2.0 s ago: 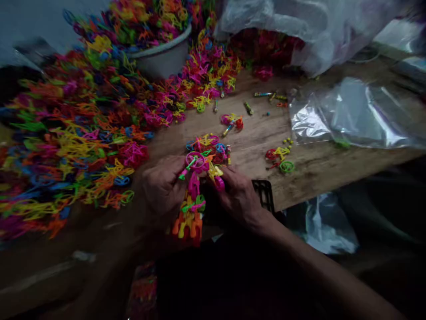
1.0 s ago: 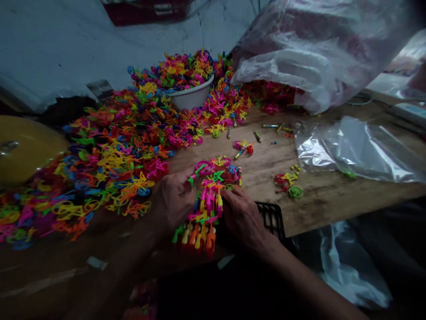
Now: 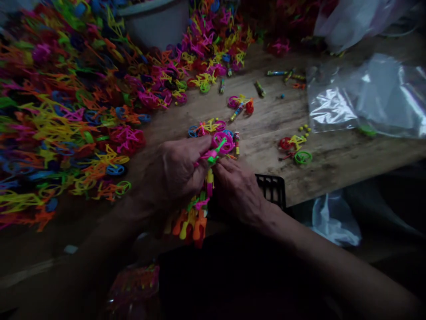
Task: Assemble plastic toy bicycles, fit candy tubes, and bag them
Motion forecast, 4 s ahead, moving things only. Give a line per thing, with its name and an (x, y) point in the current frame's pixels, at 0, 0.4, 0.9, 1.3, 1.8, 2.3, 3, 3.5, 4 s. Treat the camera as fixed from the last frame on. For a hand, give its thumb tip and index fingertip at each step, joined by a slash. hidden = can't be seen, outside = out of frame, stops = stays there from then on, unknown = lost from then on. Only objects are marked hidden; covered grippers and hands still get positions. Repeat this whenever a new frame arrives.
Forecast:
stacked rows of colorful toy bicycles: (192, 213) (187, 209) (187, 206) (187, 206) (187, 206) (187, 206) (187, 206) (188, 215) (191, 211)
green toy bicycle with pink wheels: (216, 150) (207, 138) (179, 81) (193, 65) (178, 82) (212, 141) (220, 153) (210, 152) (215, 150)
yellow toy bicycle with red and pink wheels: (240, 105) (240, 105) (240, 105) (234, 104) (282, 115) (255, 164) (260, 196) (230, 218) (230, 217)
left hand: (211, 159)/(219, 160) (216, 149)/(221, 152) (211, 86)/(205, 121) (219, 75)/(211, 95) (210, 81)/(207, 111) (219, 154)/(218, 145) (216, 162)/(217, 170) (215, 158)/(220, 155) (214, 158)/(220, 150)
right hand: (215, 180)/(209, 178) (215, 181)/(208, 177) (272, 141)/(262, 146) (241, 113)/(234, 111) (300, 113)/(296, 111) (271, 173)/(268, 167) (253, 212)/(248, 202) (224, 225)/(220, 219) (225, 225)/(220, 222)

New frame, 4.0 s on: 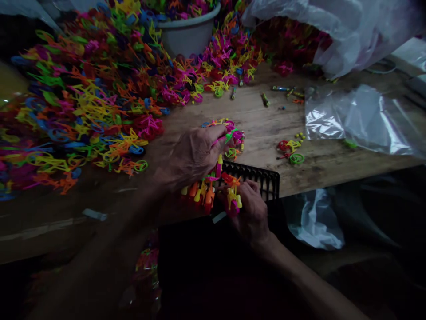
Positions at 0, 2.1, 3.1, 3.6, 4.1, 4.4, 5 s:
stacked rows of colorful toy bicycles: (202, 185) (171, 159) stops
green toy bicycle with pink wheels: (228, 136) hidden hidden (245, 175) (237, 157) (237, 164) (247, 163)
yellow toy bicycle with red and pink wheels: (232, 194) (181, 183) stops
yellow toy bicycle with red and pink wheels: (222, 123) (222, 123) (222, 123) (216, 120) (249, 111) (247, 155) (267, 151)
right hand: (228, 201)/(224, 197) (245, 137)/(241, 138) (303, 124)/(297, 122) (225, 123)/(220, 120) (254, 119)/(255, 108) (260, 170)/(254, 151) (284, 161)/(277, 154)

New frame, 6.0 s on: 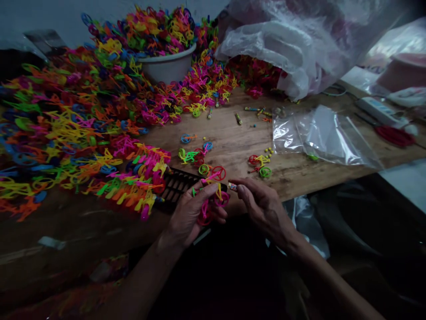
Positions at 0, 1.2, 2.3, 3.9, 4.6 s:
black plastic slotted rack: (176, 187) (176, 187) (182, 191) (195, 183) (195, 183)
stacked rows of colorful toy bicycles: (135, 180) (135, 180) (138, 180) (152, 178) (166, 185)
green toy bicycle with pink wheels: (202, 194) (208, 196) (95, 218) (104, 174) (158, 160)
yellow toy bicycle with red and pink wheels: (147, 203) (147, 203) (146, 201) (161, 201) (161, 201)
yellow toy bicycle with red and pink wheels: (218, 187) (227, 198) (189, 199) (178, 170) (175, 171)
left hand: (217, 186)/(219, 185) (227, 194)/(225, 199) (118, 202)/(120, 186) (136, 164)/(136, 144) (170, 158)/(175, 145)
right hand: (240, 189)/(230, 184) (236, 199)/(234, 201) (191, 208)/(181, 200) (182, 173)/(179, 176) (182, 171)/(179, 176)

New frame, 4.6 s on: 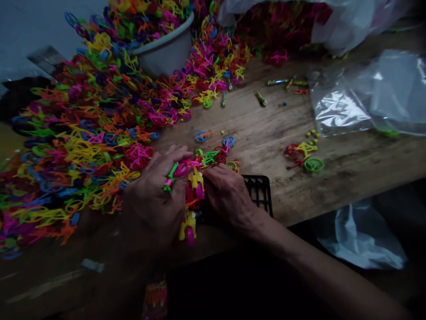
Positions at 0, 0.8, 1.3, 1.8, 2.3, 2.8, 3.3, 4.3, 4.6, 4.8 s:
stacked rows of colorful toy bicycles: (190, 200) (189, 197) (168, 195) stops
green toy bicycle with pink wheels: (175, 174) (180, 172) (93, 175) (192, 182) (247, 186) (243, 178) (256, 184) (261, 185) (264, 193) (268, 191)
yellow-green candy tube: (261, 99) (261, 99) (261, 99) (261, 99) (261, 99) (253, 92) (273, 184) (275, 192) (274, 198) (276, 196)
left hand: (189, 170)/(192, 151) (189, 170)/(194, 150) (140, 148)/(146, 129) unknown
right hand: (205, 179)/(202, 185) (202, 179)/(201, 186) (220, 178)/(211, 174) (344, 118)/(324, 117) (299, 95)/(291, 103) (255, 92)/(256, 95) (292, 190)/(293, 186) (299, 209)/(300, 197) (302, 214)/(303, 206) (309, 214)/(304, 207)

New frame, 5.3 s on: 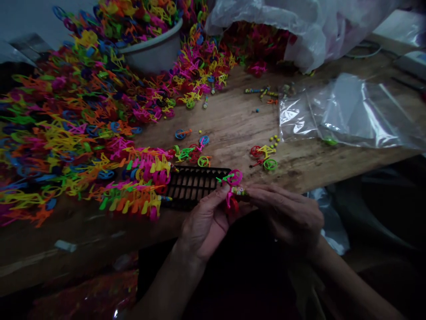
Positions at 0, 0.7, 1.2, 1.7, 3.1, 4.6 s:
stacked rows of colorful toy bicycles: (136, 182) (136, 182) (136, 182) hidden (152, 169) hidden
green toy bicycle with pink wheels: (231, 186) (239, 192) (241, 188) (191, 205) (164, 204) hidden
yellow-green candy tube: (239, 191) (249, 199) (253, 198) hidden hidden hidden
left hand: (231, 188)/(238, 178) (237, 195)/(244, 187) (243, 190)/(249, 189) unknown
right hand: (260, 206)/(246, 195) (261, 206)/(253, 197) (265, 208)/(254, 193) (193, 213)/(180, 204) (171, 202)/(165, 204) (219, 82)/(217, 83)

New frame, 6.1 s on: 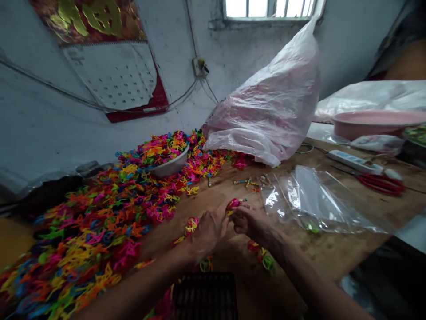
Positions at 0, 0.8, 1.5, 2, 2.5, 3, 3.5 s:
yellow toy bicycle with blue candy tube: (234, 206) (217, 225) (221, 238) (225, 251) (223, 242) (221, 235) (221, 235)
right hand: (233, 211)/(236, 211) (231, 222)/(227, 219) (234, 234)/(230, 231) (239, 249)/(235, 250) (243, 250)/(237, 240) (278, 230)/(266, 222) (271, 237)/(263, 240)

